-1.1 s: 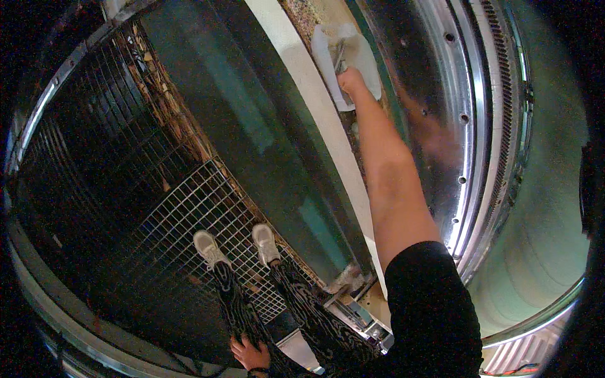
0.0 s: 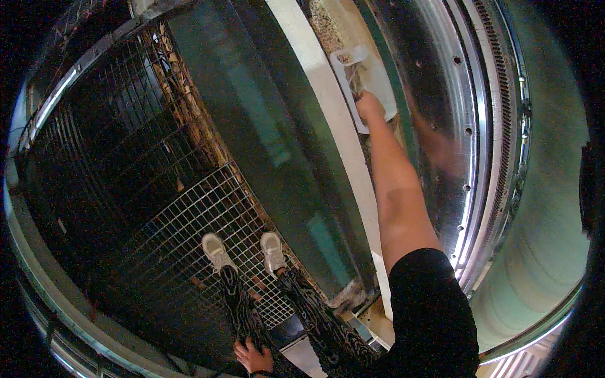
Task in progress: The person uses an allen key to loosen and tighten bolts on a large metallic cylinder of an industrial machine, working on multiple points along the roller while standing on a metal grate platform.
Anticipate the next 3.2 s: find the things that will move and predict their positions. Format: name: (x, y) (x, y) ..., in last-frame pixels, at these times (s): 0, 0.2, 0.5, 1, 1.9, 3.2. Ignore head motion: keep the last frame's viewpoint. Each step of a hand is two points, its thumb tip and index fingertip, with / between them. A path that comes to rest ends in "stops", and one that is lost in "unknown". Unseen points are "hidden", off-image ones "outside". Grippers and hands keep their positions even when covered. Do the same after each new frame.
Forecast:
metal allen key: (357, 94) (358, 96) (361, 90) (363, 92) (326, 172) (393, 373)
left hand: (266, 347)/(248, 337) (265, 347)/(248, 337) (263, 346)/(247, 340) (264, 345)/(248, 338) (260, 331)/(244, 326) outside
right hand: (358, 100)/(360, 98) (363, 100)/(365, 97) (369, 96)/(373, 93) (371, 97)/(374, 90) (334, 184)/(331, 190) (394, 377)/(388, 374)

